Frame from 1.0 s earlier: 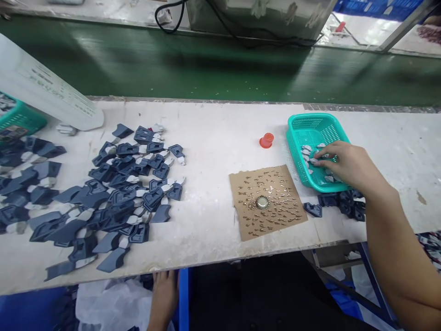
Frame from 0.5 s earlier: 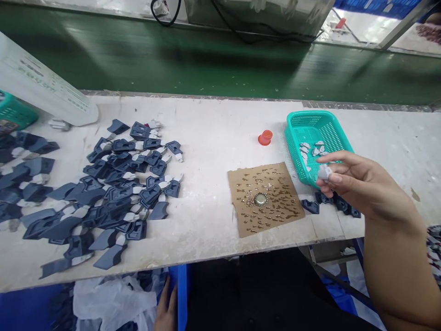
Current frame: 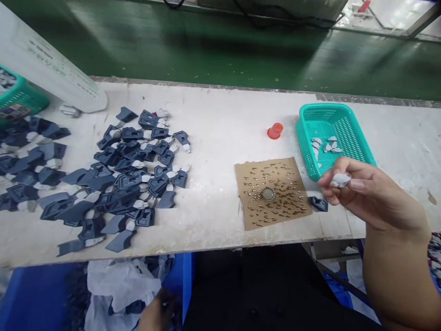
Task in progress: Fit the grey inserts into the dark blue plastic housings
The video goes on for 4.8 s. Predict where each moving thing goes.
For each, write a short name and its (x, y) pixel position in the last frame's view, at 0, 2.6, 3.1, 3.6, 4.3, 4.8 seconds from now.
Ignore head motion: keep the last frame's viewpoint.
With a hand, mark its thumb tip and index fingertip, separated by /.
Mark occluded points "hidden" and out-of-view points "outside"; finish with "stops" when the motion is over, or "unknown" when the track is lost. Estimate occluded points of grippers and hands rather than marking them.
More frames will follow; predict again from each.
grey insert: (340, 180) hidden (250, 199) (193, 186) stops
dark blue plastic housing: (167, 302) (225, 234) (221, 203) (190, 173) stops
grey insert: hidden hidden hidden hidden (339, 165) (324, 181)
left hand: (174, 290)/(168, 304) (242, 222)/(241, 212) (224, 201)/(223, 191) (172, 252)/(169, 253) (183, 267)/(185, 262) (135, 329)/(156, 289)

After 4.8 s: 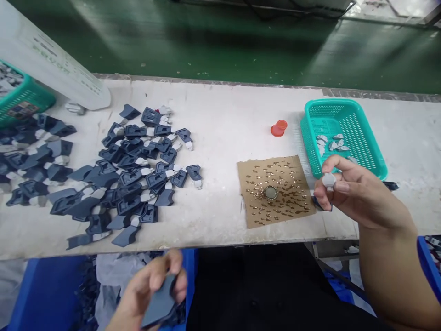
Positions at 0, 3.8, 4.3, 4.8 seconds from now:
grey insert: hidden (320, 144) (350, 159) (322, 182)
left hand: (139, 321)/(160, 283) (188, 261)/(195, 247) unknown
right hand: (330, 182)/(323, 177) (316, 155)/(314, 149) (348, 163)/(345, 152) (313, 186)/(318, 167)

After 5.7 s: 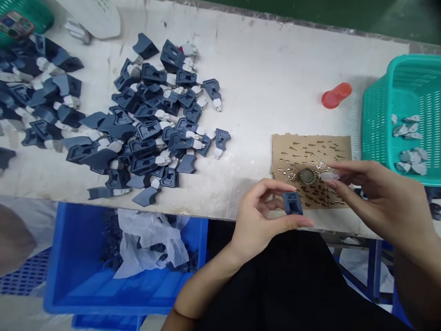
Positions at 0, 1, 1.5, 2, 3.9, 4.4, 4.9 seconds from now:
grey insert: (329, 176) hidden hidden (321, 206) hidden hidden hidden
dark blue plastic housing: (293, 203) (292, 201) (294, 220) (294, 223) hidden hidden hidden
grey insert: hidden hidden hidden hidden outside (440, 153) (428, 170)
left hand: (319, 232)/(296, 192) (302, 212)/(285, 202) (287, 209)/(265, 212) (296, 208)/(276, 216) unknown

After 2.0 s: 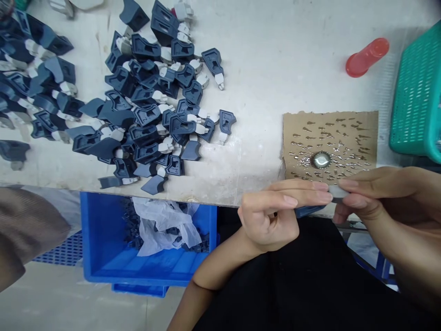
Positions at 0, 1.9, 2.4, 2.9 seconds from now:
right hand: (344, 197)/(340, 200) outside outside outside

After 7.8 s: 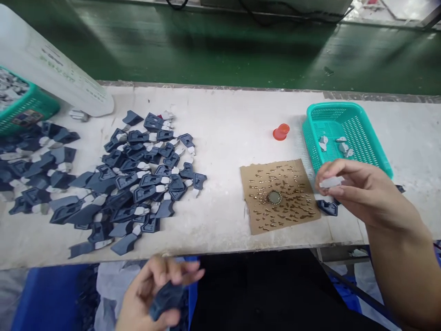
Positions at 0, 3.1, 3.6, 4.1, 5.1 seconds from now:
grey insert: hidden (339, 145) (320, 167) (300, 191) (273, 225)
dark blue plastic housing: hidden hidden hidden (182, 263) (251, 233)
right hand: (323, 189)/(324, 179) (337, 146)/(331, 145) unknown

